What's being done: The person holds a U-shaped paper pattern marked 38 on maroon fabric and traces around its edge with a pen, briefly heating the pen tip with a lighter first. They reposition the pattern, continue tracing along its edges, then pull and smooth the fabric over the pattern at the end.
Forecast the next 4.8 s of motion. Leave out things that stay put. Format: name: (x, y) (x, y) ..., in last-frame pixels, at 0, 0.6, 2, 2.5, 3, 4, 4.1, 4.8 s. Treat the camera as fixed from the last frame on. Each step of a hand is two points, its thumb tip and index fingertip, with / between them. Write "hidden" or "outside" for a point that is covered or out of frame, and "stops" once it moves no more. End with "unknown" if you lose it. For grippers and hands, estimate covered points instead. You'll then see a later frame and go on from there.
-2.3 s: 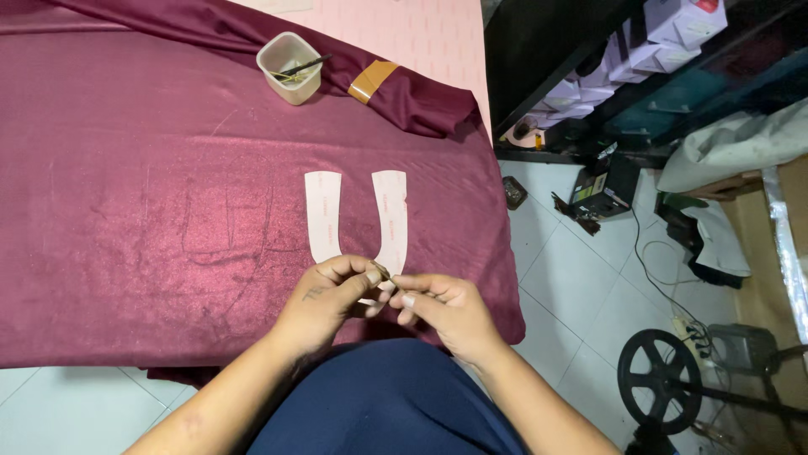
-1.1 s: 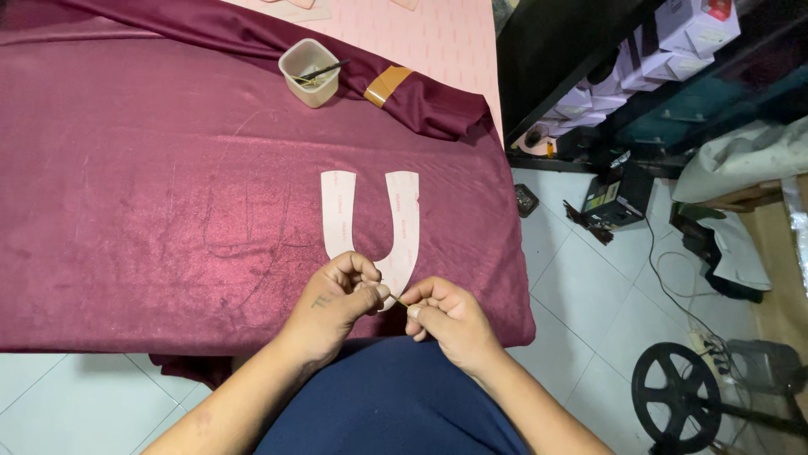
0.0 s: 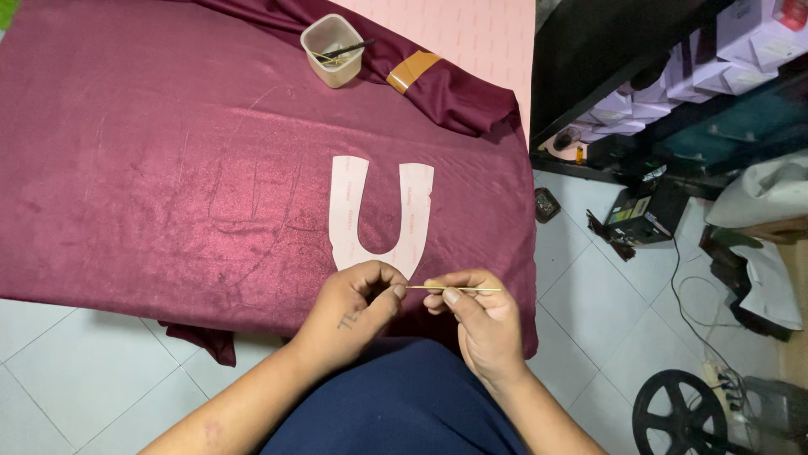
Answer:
thin gold pen refill: (453, 289) (585, 305) hidden hidden hidden (684, 349) (671, 372) outside
orange lighter: (581, 154) (581, 154) (581, 154) (627, 176) (607, 224) (593, 286) (589, 294) (518, 394)
left hand: (401, 291)/(402, 296) (541, 310)/(542, 309) unknown
right hand: (452, 292)/(446, 281) (588, 309)/(584, 300) (636, 183)/(639, 174) (624, 167)/(628, 160) (641, 212)/(631, 199) (674, 337)/(664, 341) (673, 348)/(663, 353) outside

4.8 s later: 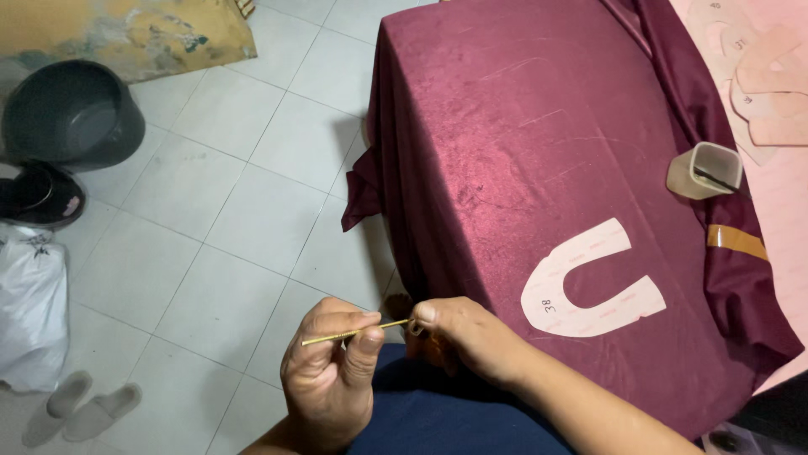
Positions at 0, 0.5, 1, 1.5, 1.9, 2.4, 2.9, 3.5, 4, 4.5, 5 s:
thin gold pen refill: (356, 332) (360, 290) (373, 287) (373, 273) (374, 270) (380, 272) (397, 267) (497, 358) (541, 309) (570, 264) (526, 263)
orange lighter: (423, 331) (425, 300) (434, 298) (437, 293) (438, 293) (443, 296) (470, 286) (578, 366) (603, 343) (654, 418) hidden
left hand: (378, 330)/(373, 317) (380, 297)/(381, 285) (389, 295)/(392, 284) (385, 275)/(393, 283) (385, 273)/(396, 273) (389, 276)/(406, 273) (403, 269)/(417, 271) (521, 369)/(526, 362) (554, 315)/(567, 319) (571, 276)/(578, 282) (526, 286)/(523, 287)
right hand: (420, 310)/(414, 347) (428, 272)/(414, 298) (437, 267)/(424, 292) (439, 266)/(429, 289) (443, 266)/(431, 290) (451, 270)/(436, 292) (450, 303)/(444, 296) (549, 363)/(542, 362) (561, 346)/(553, 338) (630, 412)/(624, 403) outside

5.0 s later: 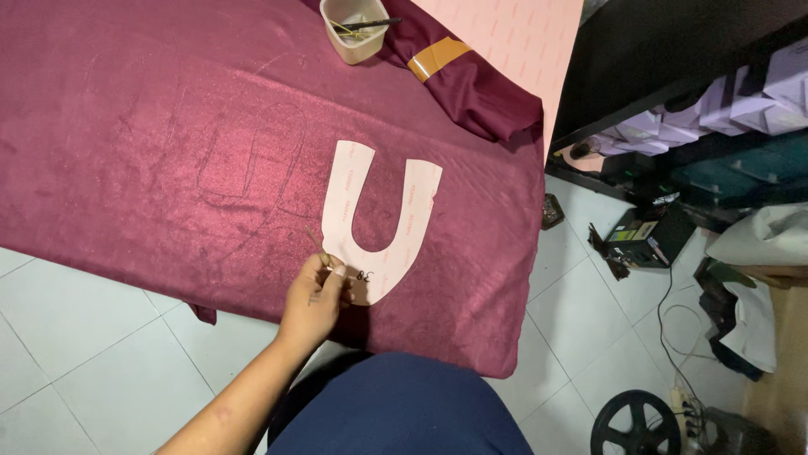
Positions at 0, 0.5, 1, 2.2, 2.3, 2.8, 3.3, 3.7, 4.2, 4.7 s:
thin gold pen refill: (323, 253) (342, 259) (402, 298) (427, 217) (424, 230) (428, 196) (427, 213) (421, 241) (427, 206) (432, 164)
left hand: (343, 270)/(344, 271) (346, 284)/(352, 277) (381, 310)/(385, 306) (374, 297)/(384, 277) (374, 298)/(384, 276) (374, 297)/(384, 273) (373, 298)/(384, 271) (375, 300)/(384, 273) (374, 298)/(391, 267) (386, 282)/(407, 246)
right hand: (496, 405)/(494, 417) (485, 412)/(484, 418) (457, 346)/(453, 327) (422, 220)/(422, 216) (419, 225)/(421, 226) (425, 191)/(425, 194) (423, 212)/(425, 212) (415, 240)/(415, 238) (425, 202)/(426, 206) (425, 163)/(427, 169)

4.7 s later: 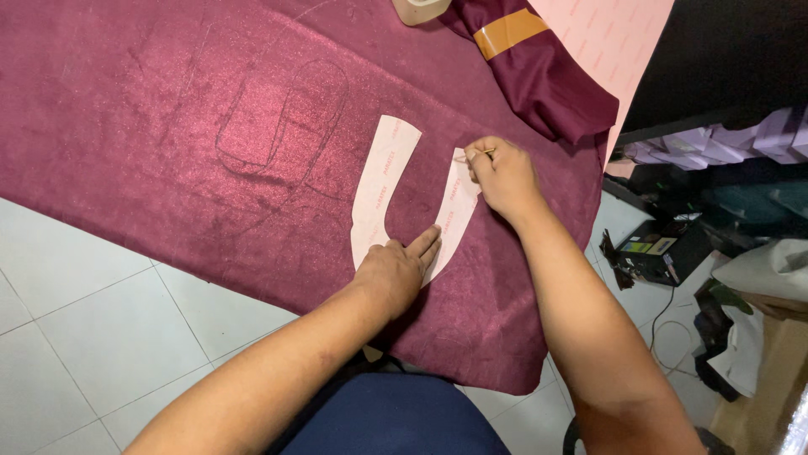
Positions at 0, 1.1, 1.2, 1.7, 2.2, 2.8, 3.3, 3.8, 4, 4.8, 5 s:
thin gold pen refill: (477, 154) (450, 163) (441, 145) (431, 121) (420, 140) (416, 146) (412, 157) (387, 212) (391, 230) (476, 157) (478, 149)
left hand: (409, 274)/(435, 238) (397, 281)/(385, 220) (401, 287)/(380, 215) (402, 288)/(381, 218) (402, 288)/(383, 220) (402, 288)/(382, 224) (402, 287)/(380, 229) (404, 288)/(379, 229) (403, 289)/(381, 231) (405, 262)/(442, 202) (408, 255)/(442, 197)
right hand: (470, 152)/(469, 159) (448, 160)/(450, 163) (440, 142)/(443, 144) (428, 119)/(432, 117) (417, 136)/(422, 135) (411, 144)/(416, 145) (402, 162)/(406, 160) (384, 210)/(387, 204) (391, 234)/(391, 228) (475, 156)/(472, 154) (478, 149)/(473, 147)

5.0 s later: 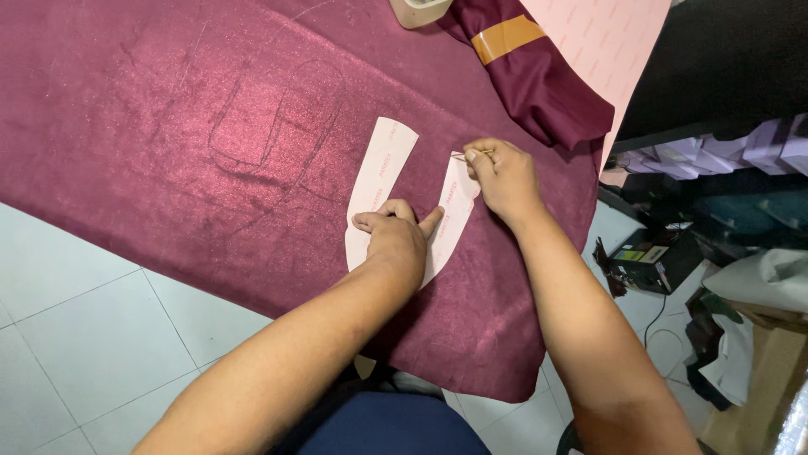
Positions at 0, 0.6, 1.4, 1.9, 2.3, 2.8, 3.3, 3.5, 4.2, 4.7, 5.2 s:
thin gold pen refill: (472, 154) (490, 159) (491, 156) (499, 164) (479, 154) (493, 159) (501, 161) (499, 168) (485, 191) (485, 194) (485, 200)
left hand: (401, 260)/(436, 201) (392, 273)/(432, 211) (400, 269)/(426, 224) (394, 270)/(433, 212) (404, 266)/(421, 229) (399, 267)/(420, 233) (397, 266)/(420, 230) (392, 270)/(424, 226) (404, 264)/(419, 232) (407, 264)/(428, 216) (402, 266)/(430, 211)
right hand: (472, 153)/(468, 152) (483, 158)/(480, 155) (483, 155)/(482, 154) (496, 160)/(496, 159) (475, 154)/(473, 151) (486, 158)/(485, 157) (497, 160)/(498, 159) (494, 168)/(495, 166) (483, 188)/(484, 187) (481, 190)/(480, 188) (478, 205)/(478, 202)

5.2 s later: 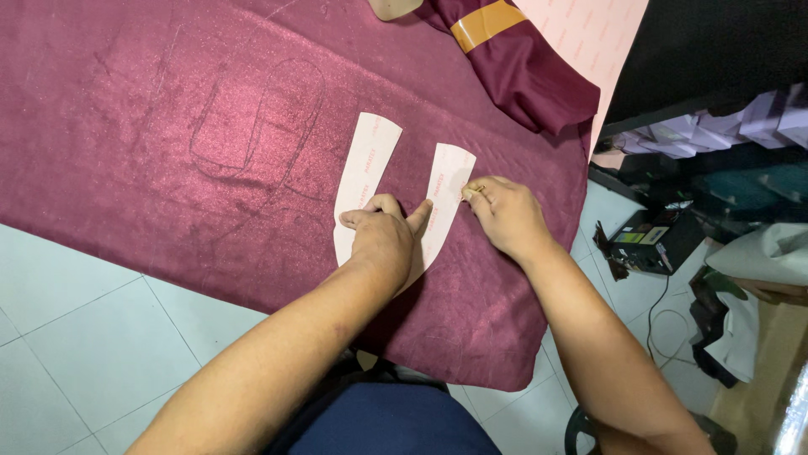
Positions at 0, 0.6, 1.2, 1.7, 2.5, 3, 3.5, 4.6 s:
thin gold pen refill: (473, 191) (470, 210) (473, 204) (460, 240) (429, 273) (422, 285) (406, 294) (419, 248)
left hand: (393, 261)/(419, 205) (390, 264)/(418, 209) (390, 258)/(416, 221) (381, 280)/(367, 222) (369, 278)/(370, 218) (371, 283)/(372, 217) (371, 269)/(377, 217) (408, 276)/(396, 255)
right hand: (465, 196)/(466, 193) (464, 206)/(464, 201) (467, 208)/(464, 207) (453, 242)/(449, 240) (428, 275)/(423, 272) (421, 287)/(414, 282) (404, 296)/(399, 291) (423, 254)/(414, 248)

